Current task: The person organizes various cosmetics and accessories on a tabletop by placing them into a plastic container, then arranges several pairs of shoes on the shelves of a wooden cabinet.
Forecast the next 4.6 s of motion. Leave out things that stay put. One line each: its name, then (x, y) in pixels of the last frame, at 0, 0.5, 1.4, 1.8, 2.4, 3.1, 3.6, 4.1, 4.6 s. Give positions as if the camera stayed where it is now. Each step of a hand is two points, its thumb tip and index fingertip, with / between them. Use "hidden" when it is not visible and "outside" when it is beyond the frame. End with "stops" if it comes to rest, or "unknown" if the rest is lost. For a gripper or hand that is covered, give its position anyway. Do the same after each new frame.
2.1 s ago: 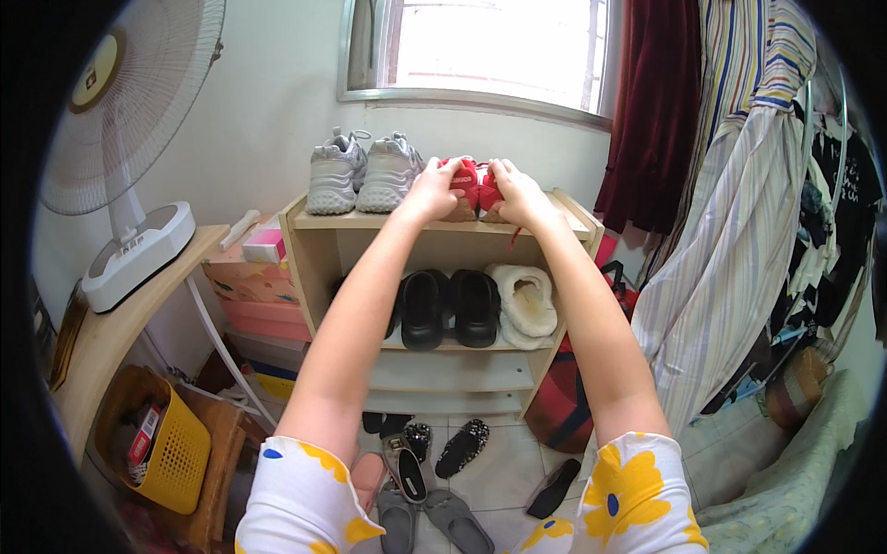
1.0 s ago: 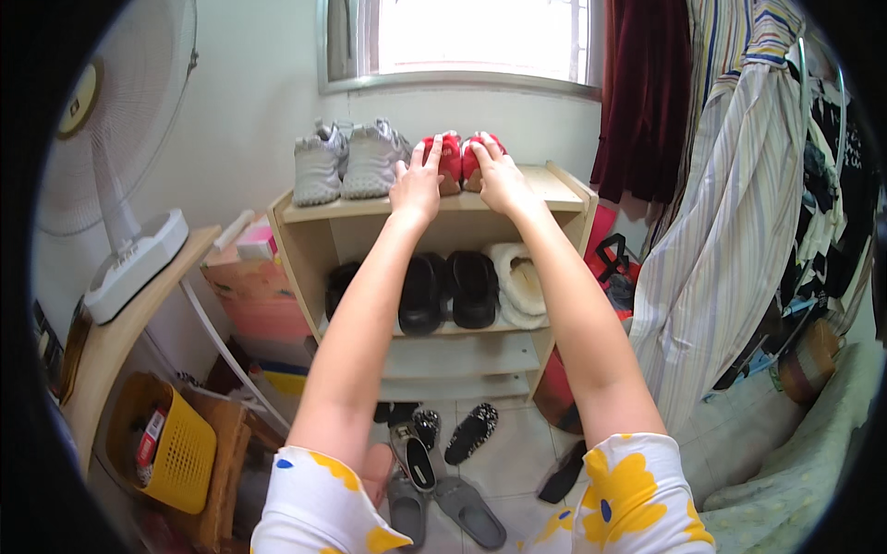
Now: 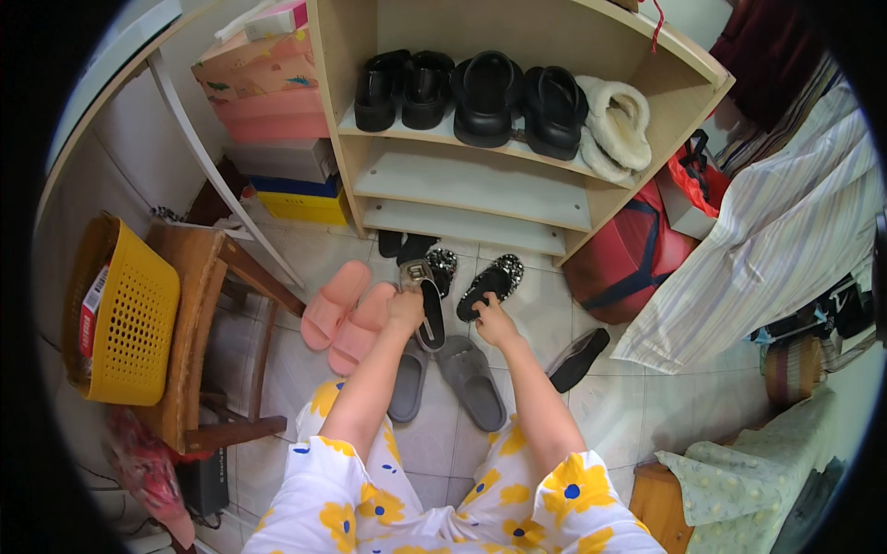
silver flat shoe: (424, 302) (421, 303) (530, 334) (526, 367) (528, 391) (504, 350) (501, 361) (617, 216) (655, 19)
silver flat shoe: (578, 359) (578, 359) (578, 359) (581, 359) (584, 383) (542, 356) (529, 354) (686, 265) (686, 49)
left hand: (419, 308)/(415, 296) (411, 308)/(404, 304) (510, 337)/(507, 328) (509, 370)/(507, 362) (513, 393)/(511, 386) (486, 358)/(483, 349) (484, 370)/(482, 357) (582, 217)/(585, 193) (651, 6)/outside
right hand: (481, 322)/(476, 307) (488, 339)/(483, 326) (571, 352)/(570, 344) (568, 352)/(567, 348) (578, 370)/(580, 372) (538, 359)/(535, 352) (533, 368)/(538, 364) (697, 284)/(698, 288) (709, 54)/(709, 62)

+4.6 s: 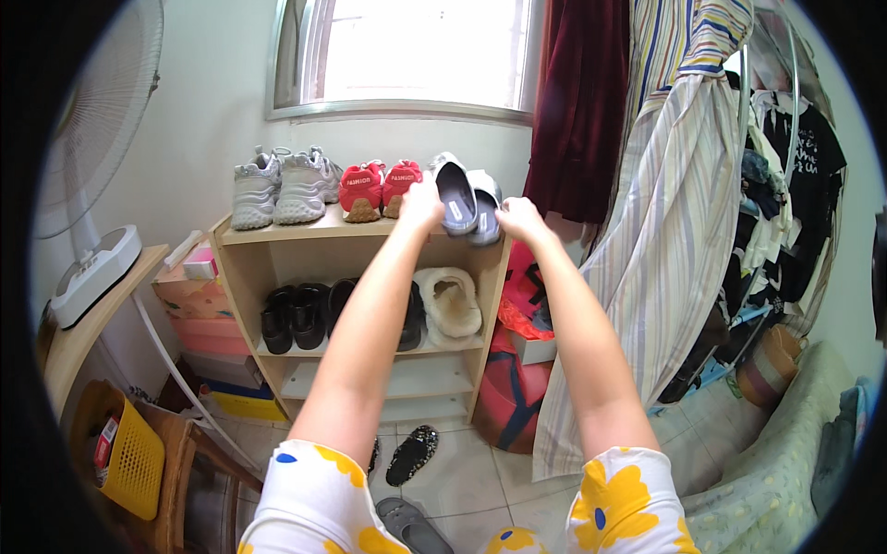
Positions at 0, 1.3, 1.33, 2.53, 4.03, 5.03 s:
silver flat shoe: (455, 194) (440, 193) (442, 193) (474, 182) hidden hidden
black studded flat shoe: (373, 454) (373, 454) (373, 454) (373, 454) (376, 455) (308, 368)
black studded flat shoe: (412, 456) (412, 456) (412, 456) (405, 454) (416, 454) (349, 368)
left hand: (433, 194)/(426, 181) (436, 222)/(440, 213) (438, 224)/(442, 215) (334, 475)/(333, 472) (362, 469)/(359, 468) (300, 379)/(295, 367)
right hand: (496, 203)/(504, 206) (480, 240)/(499, 221) (481, 238)/(499, 220) (417, 474)/(413, 464) (427, 466)/(435, 462) (359, 374)/(361, 366)

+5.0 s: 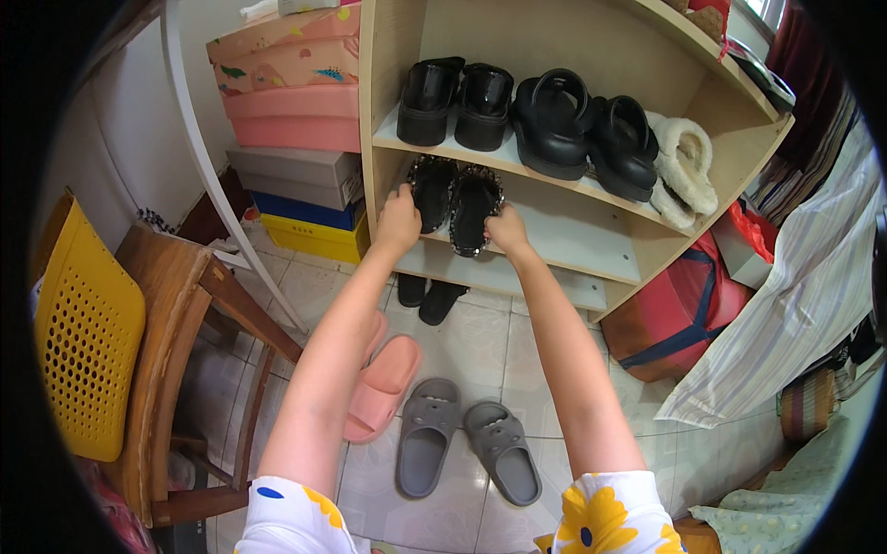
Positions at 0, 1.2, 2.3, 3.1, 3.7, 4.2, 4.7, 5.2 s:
gray slide sandal: (427, 438) (426, 434) (541, 227) (528, 217) stops
gray slide sandal: (503, 452) (499, 448) (576, 240) (574, 228) stops
pink slide sandal: (373, 334) (373, 334) (373, 334) (373, 334) (339, 360) (450, 409) (517, 370) (517, 372)
pink slide sandal: (380, 388) (380, 388) (380, 388) (380, 388) (380, 388) (493, 367) (476, 394) (475, 393)
left hand: (410, 207)/(406, 188) (403, 437)/(387, 414) (529, 228)/(521, 198) (474, 314)/(470, 290) (364, 371)/(355, 356) (477, 385)/(480, 378) (464, 403)/(449, 383) (458, 397)/(448, 393)
right hand: (489, 220)/(491, 212) (517, 446)/(524, 435) (595, 239)/(598, 239) (535, 299)/(556, 259) (446, 411)/(430, 388) (477, 406)/(482, 380) (502, 396)/(515, 376) (489, 376)/(502, 370)

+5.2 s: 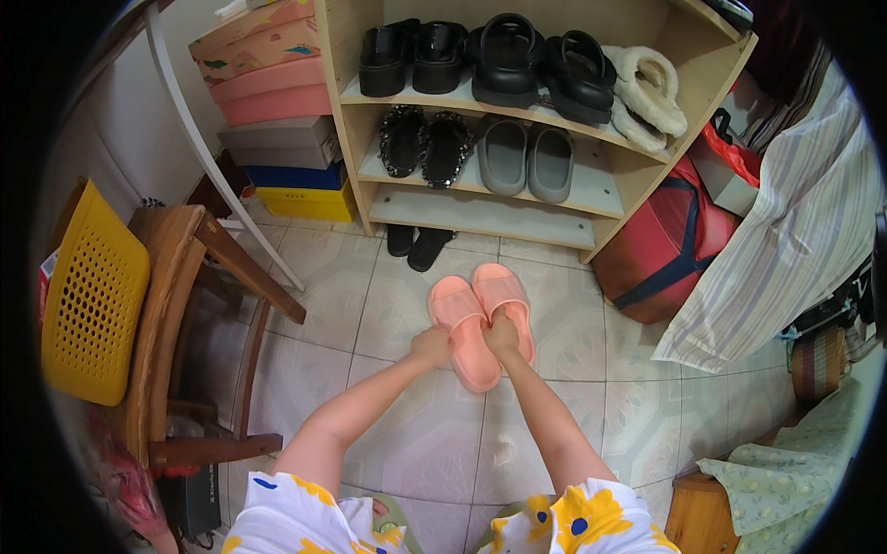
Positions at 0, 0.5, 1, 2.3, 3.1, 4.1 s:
pink slide sandal: (504, 310) (529, 290) (516, 281) (527, 278) (528, 277) (539, 265)
pink slide sandal: (464, 332) (486, 297) (472, 283) (482, 271) (483, 270) (488, 261)
left hand: (453, 342)/(443, 339) (462, 313)/(459, 301) (458, 322)/(451, 297) (473, 317)/(472, 288) (472, 329)/(474, 306) (449, 360)/(452, 351)
right hand: (484, 321)/(497, 315) (508, 288)/(515, 289) (491, 287)/(501, 273) (499, 280)/(511, 261) (496, 303)/(492, 297) (545, 360)/(540, 347)

